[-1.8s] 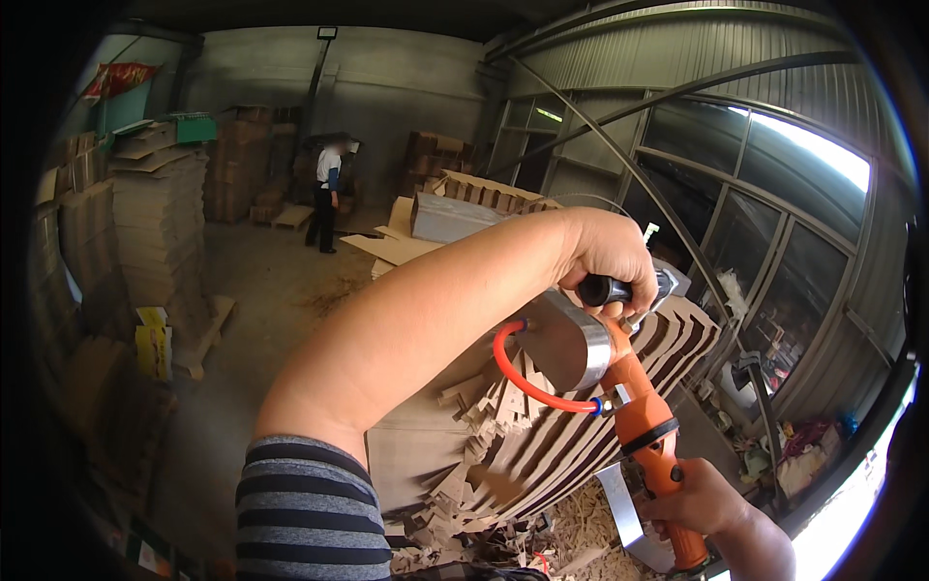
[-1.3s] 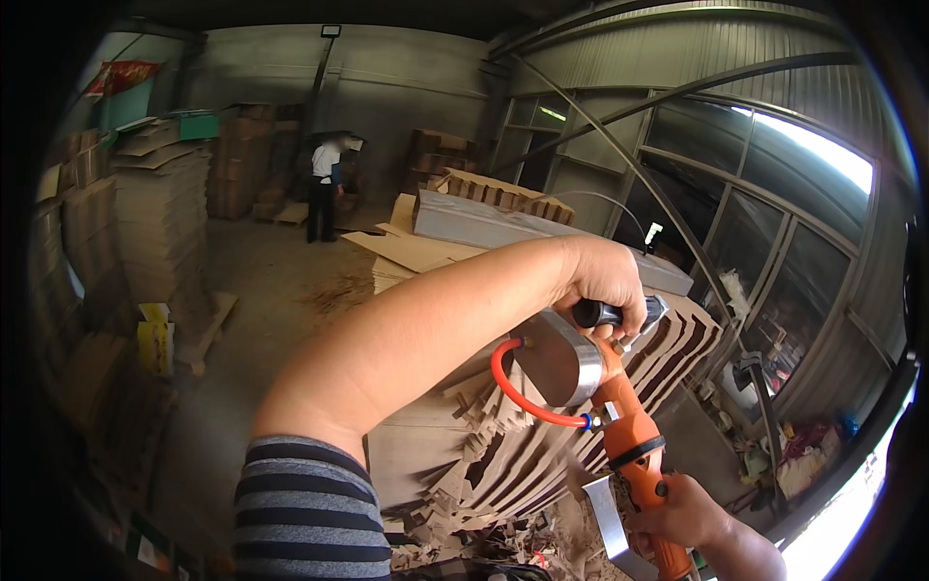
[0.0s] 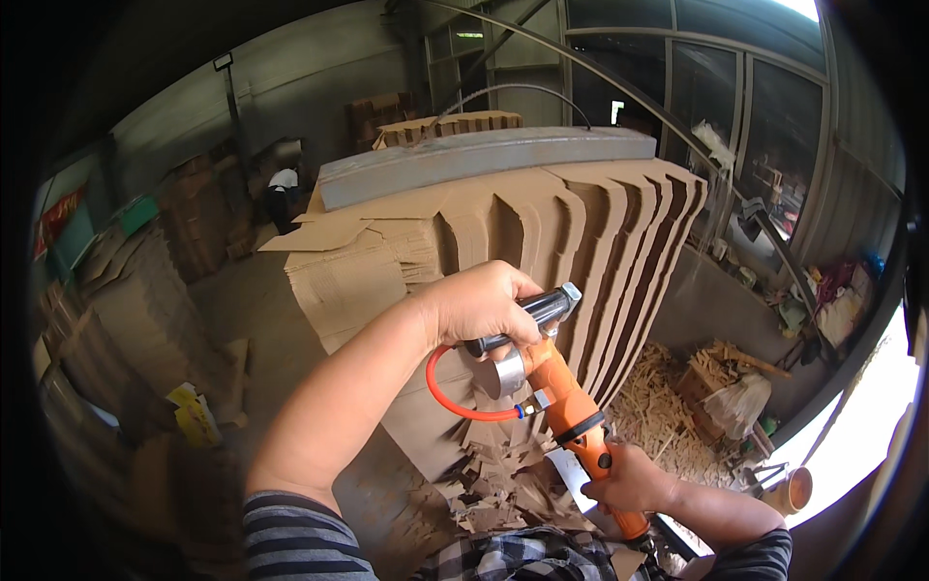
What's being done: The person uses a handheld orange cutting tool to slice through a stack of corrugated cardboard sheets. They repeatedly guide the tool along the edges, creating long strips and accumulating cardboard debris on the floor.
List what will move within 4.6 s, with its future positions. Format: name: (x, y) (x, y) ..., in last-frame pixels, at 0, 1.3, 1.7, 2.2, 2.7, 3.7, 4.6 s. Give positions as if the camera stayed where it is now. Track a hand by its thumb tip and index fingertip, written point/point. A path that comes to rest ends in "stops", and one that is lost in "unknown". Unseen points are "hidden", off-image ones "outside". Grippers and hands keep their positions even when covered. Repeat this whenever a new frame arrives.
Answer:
orange pneumatic cardboard cutter: (549, 375) (551, 451) (532, 427) (529, 443) (548, 473) (519, 455) (517, 467)
left hand: (530, 341)/(550, 328) (550, 451)/(563, 422) (524, 422)/(532, 395) (520, 439)/(526, 414) (543, 465)/(550, 444) (505, 454)/(499, 438) (502, 466)/(497, 455)
right hand: (590, 490)/(595, 482) (572, 524)/(581, 515) (555, 504)/(561, 495) (553, 516)/(560, 510) (563, 543)/(571, 535) (545, 516)/(550, 513) (543, 524)/(549, 520)

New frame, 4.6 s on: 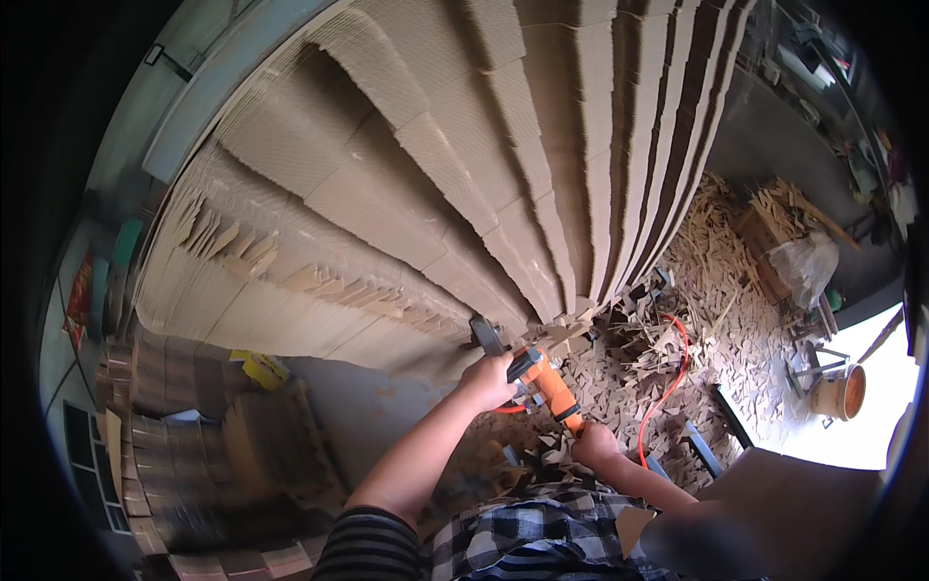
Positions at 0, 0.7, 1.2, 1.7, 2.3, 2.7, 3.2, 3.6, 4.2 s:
orange pneumatic cardboard cutter: (540, 375) (547, 376) (546, 370) (582, 416) outside (134, 532) (124, 482) (133, 498) (125, 492)
left hand: (514, 385)/(508, 369) (521, 379)/(517, 364) (522, 369)/(514, 363) (573, 409)/(568, 394) unknown
right hand: (577, 442)/(585, 434) (580, 438)/(586, 429) (582, 430)/(588, 420) (592, 446)/(590, 434) (588, 544)/(599, 523) outside outside outside outside

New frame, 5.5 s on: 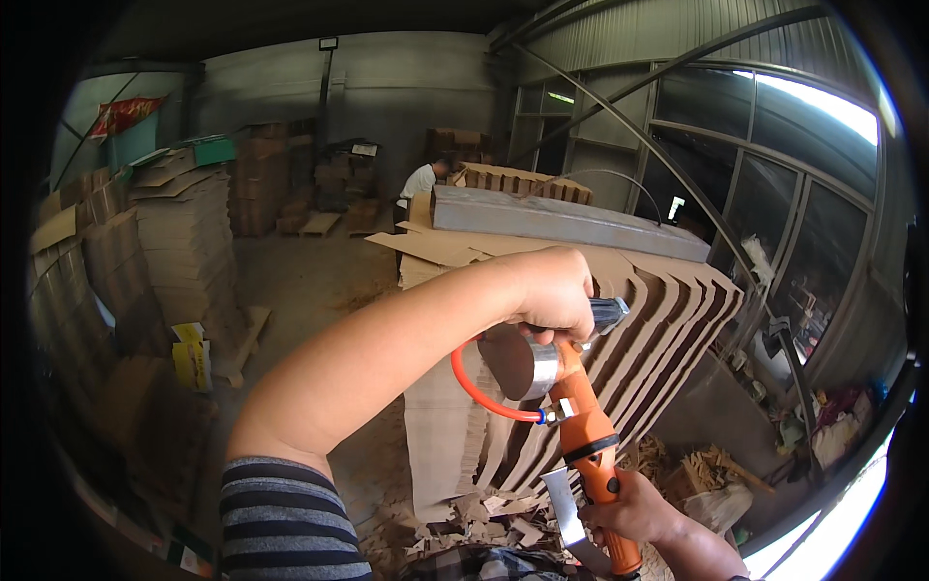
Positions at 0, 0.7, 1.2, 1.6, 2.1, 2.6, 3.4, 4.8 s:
orange pneumatic cardboard cutter: (570, 386) (562, 411) (542, 430) (538, 443) (531, 459) (524, 468) (516, 480) (509, 496)
left hand: (574, 337)/(580, 334) (563, 383)/(568, 370) (541, 410)/(539, 403) (534, 424)/(542, 409) (532, 442)/(542, 419) (518, 461)/(529, 428) (512, 472)/(518, 446) (506, 488)/(509, 468)
right hand: (584, 517)/(586, 505) (575, 522)/(579, 511) (545, 527)/(552, 518) (539, 530)/(548, 523) (533, 538)/(542, 531) (526, 539)/(536, 528) (520, 544)/(526, 537) (516, 553)/(521, 548)

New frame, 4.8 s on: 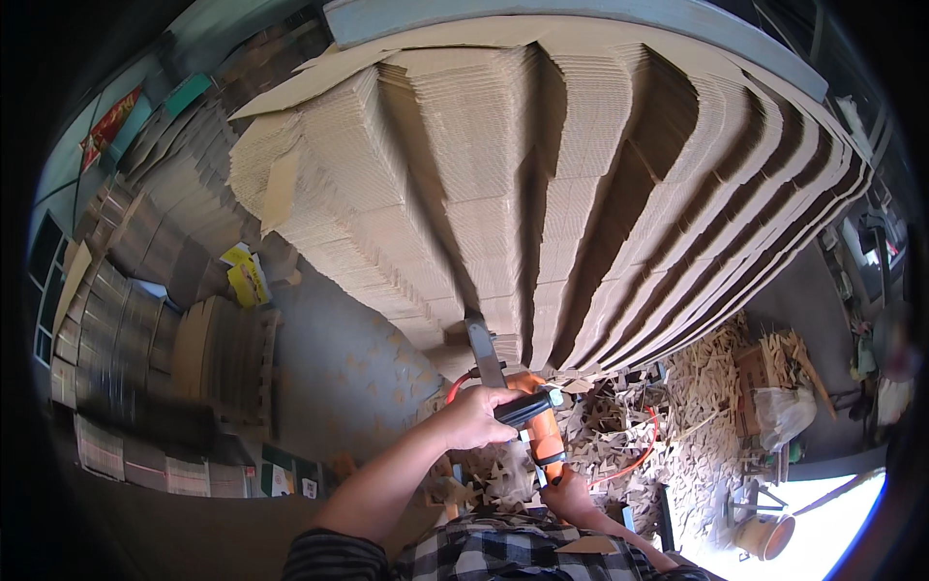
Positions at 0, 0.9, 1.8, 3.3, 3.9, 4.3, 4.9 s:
orange pneumatic cardboard cutter: (540, 423) (539, 426) (537, 429) (674, 546) (257, 548) (209, 513) (439, 469)
right hand: (548, 487)/(556, 476) (548, 488)/(557, 481) (548, 488)/(557, 481) (643, 548)/(660, 510) outside/(642, 568) outside/(625, 567) (513, 517)/(541, 474)

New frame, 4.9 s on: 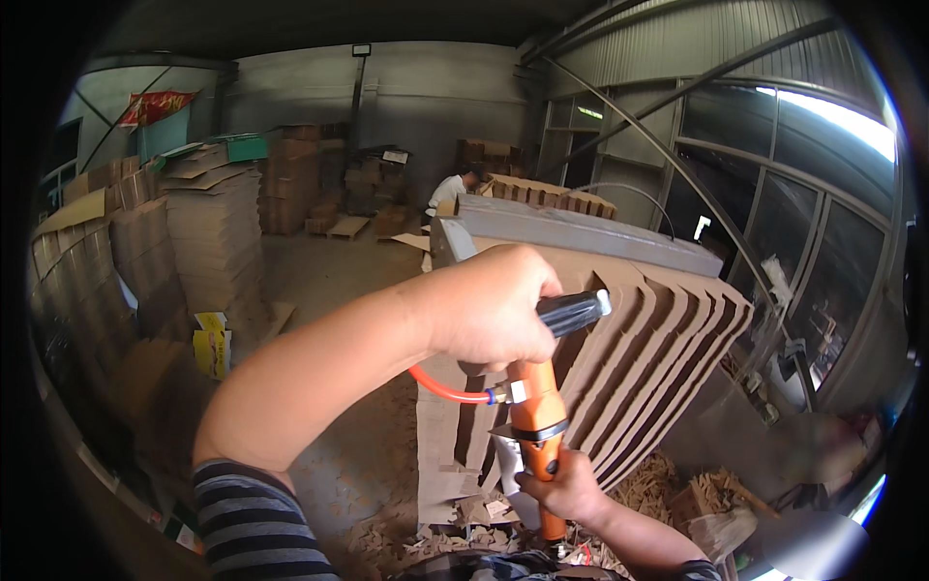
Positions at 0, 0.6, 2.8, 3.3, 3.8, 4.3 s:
orange pneumatic cardboard cutter: (531, 375) (449, 464) (402, 334) (433, 347) (423, 343) (432, 348)
left hand: (538, 353)/(547, 339) (454, 458)/(475, 437) (375, 514)/(348, 479) (390, 541)/(369, 500) (383, 527)/(366, 489) (387, 525)/(373, 488)
right hand: (521, 481)/(535, 458) (438, 533)/(467, 528) (332, 235)/(340, 244) (383, 245)/(388, 247) (377, 237)/(379, 241) (386, 243)/(391, 249)

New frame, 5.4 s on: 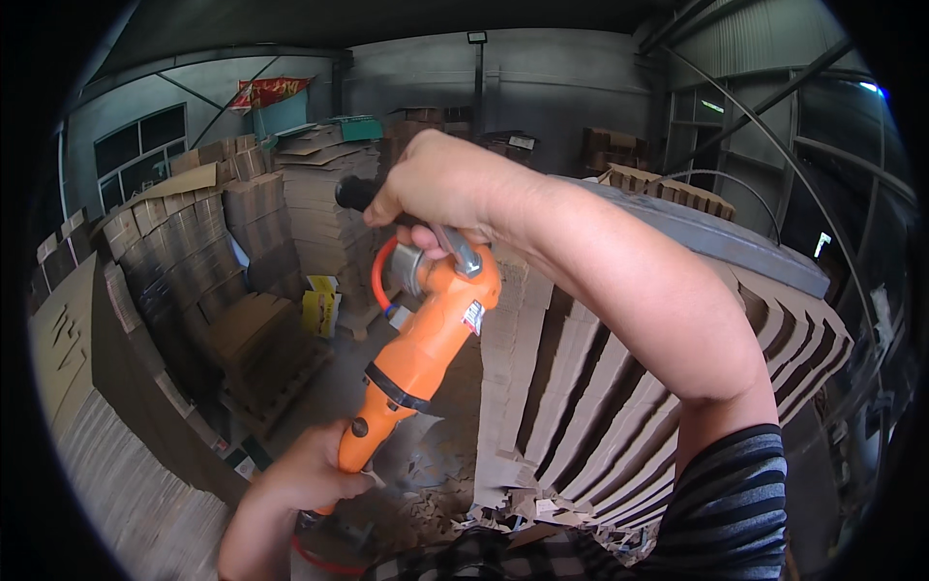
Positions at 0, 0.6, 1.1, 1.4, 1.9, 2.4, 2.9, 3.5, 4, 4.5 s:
orange pneumatic cardboard cutter: (440, 322) (443, 359) (450, 370) (443, 359) (450, 376) (448, 400) (432, 422) (429, 432) (433, 443) (431, 447)
left hand: (372, 486)/(368, 452) (375, 503)/(379, 471) (383, 509)/(384, 473) (377, 503)/(374, 469) (384, 509)/(386, 478) (383, 515)/(386, 489) (382, 514)/(383, 492) (393, 509)/(394, 497) stops
right hand: (380, 219)/(391, 225) (387, 260)/(402, 264) (396, 281)/(408, 279) (394, 273)/(404, 263) (410, 295)/(422, 279) (402, 340)/(411, 339) (403, 361)/(413, 359) (409, 373)/(414, 371) (417, 385)/(419, 383) (417, 392)/(417, 390)

